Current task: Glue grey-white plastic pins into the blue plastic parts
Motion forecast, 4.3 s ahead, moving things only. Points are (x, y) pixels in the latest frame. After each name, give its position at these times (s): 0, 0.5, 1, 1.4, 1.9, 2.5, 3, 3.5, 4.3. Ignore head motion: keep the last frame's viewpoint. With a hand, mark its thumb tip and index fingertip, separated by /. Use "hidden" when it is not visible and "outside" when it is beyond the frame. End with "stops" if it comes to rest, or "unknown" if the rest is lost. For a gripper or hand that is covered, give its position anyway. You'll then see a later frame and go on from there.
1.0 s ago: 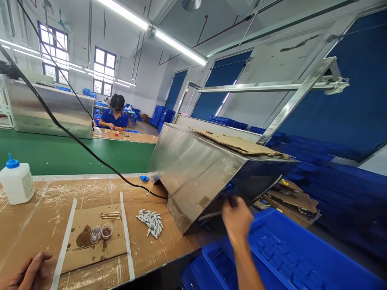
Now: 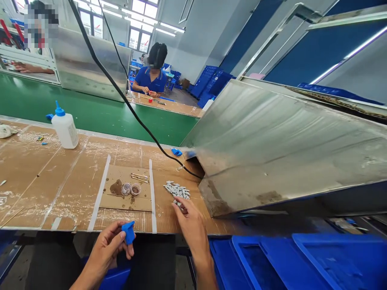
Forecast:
blue plastic part: (128, 232) (129, 231) (130, 228) (127, 230) (132, 227) (131, 228) (129, 225) (128, 216) (116, 216)
grey-white plastic pin: hidden hidden hidden hidden (172, 199) (165, 208) (162, 211) (162, 203) (132, 187)
left hand: (126, 231)/(131, 225) (127, 230)/(132, 225) (129, 231)/(131, 222) (122, 226)/(127, 226) (126, 229)/(127, 214) (127, 229)/(134, 219) (126, 225)/(131, 217) (127, 217)/(131, 211) (115, 211)/(119, 213)
right hand: (173, 205)/(171, 199) (163, 188)/(164, 182) (164, 186)/(163, 187) (173, 185)/(171, 182) (175, 202)/(175, 197) (163, 209)/(162, 207) (165, 214)/(162, 210) (165, 206)/(166, 200) (135, 188)/(133, 184)

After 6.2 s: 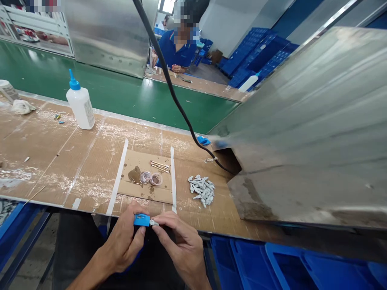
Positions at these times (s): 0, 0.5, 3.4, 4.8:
blue plastic part: (142, 220) (176, 258) (45, 87) (45, 87)
grey-white plastic pin: (152, 222) (158, 247) hidden hidden
left hand: (141, 226)/(147, 215) (147, 251)/(151, 238) (110, 178)/(112, 177) (150, 209)/(155, 199)
right hand: (156, 228)/(153, 224) (163, 253)/(163, 254) unknown

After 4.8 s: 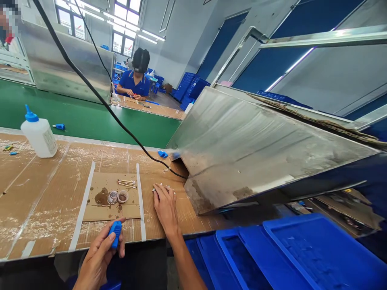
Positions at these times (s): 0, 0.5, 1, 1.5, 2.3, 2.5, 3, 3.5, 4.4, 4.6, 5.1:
blue plastic part: (115, 234) (119, 233) (123, 236) (109, 226) (110, 229) (110, 229) (109, 229) (105, 237) (102, 248) (95, 226) (126, 261)
grey-white plastic pin: hidden hidden (159, 206) (132, 198) (112, 195) (112, 195) (115, 223) (112, 233) (117, 247) (113, 227) (154, 264)
left hand: (114, 228)/(121, 217) (121, 235)/(125, 219) (127, 240)/(128, 228) (108, 223)/(113, 226) (100, 221)/(106, 226) (101, 223)/(107, 226) (104, 228)/(109, 226) (101, 239)/(106, 232) (98, 246)/(102, 239) (102, 231)/(102, 223) (138, 269)/(147, 255)
right hand: (156, 191)/(153, 184) (160, 193)/(160, 191) (160, 207)/(156, 202) (136, 199)/(133, 195) (115, 193)/(110, 191) (117, 193)/(112, 191) (121, 223)/(119, 220) (118, 236)/(113, 232) (128, 257)/(130, 244) (145, 240)/(144, 230) (152, 267)/(156, 262)

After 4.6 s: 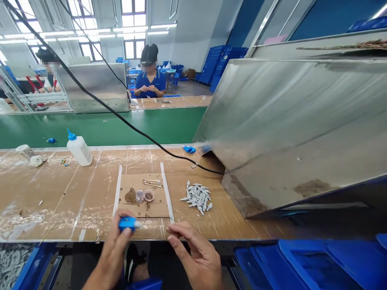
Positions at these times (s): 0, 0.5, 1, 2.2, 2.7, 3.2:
blue plastic part: (127, 223) (157, 258) (150, 255) (96, 142) stops
grey-white plastic pin: (138, 224) (180, 262) (173, 260) hidden hidden hidden
left hand: (128, 226)/(130, 220) (165, 265)/(171, 252) (157, 265)/(160, 250) unknown
right hand: (171, 238)/(168, 229) (179, 266)/(180, 260) (175, 267)/(172, 260) (188, 223)/(187, 216) (189, 233)/(186, 225) (192, 286)/outside

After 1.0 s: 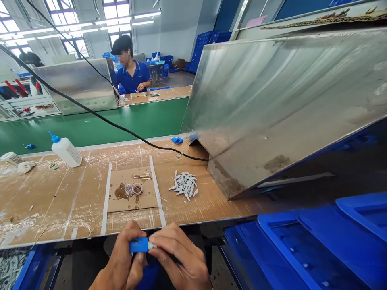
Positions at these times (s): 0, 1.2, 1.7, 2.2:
blue plastic part: (139, 245) (86, 144) stops
right hand: (152, 252)/(148, 245) (175, 212)/(173, 206) (175, 221)/(173, 214) (183, 269)/(199, 287)

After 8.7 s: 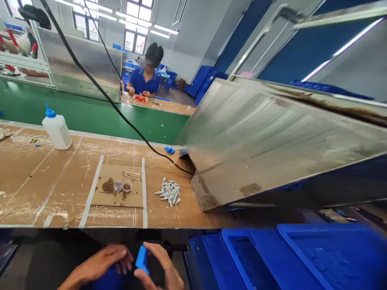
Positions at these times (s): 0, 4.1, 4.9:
blue plastic part: (142, 259) (123, 260) (122, 258)

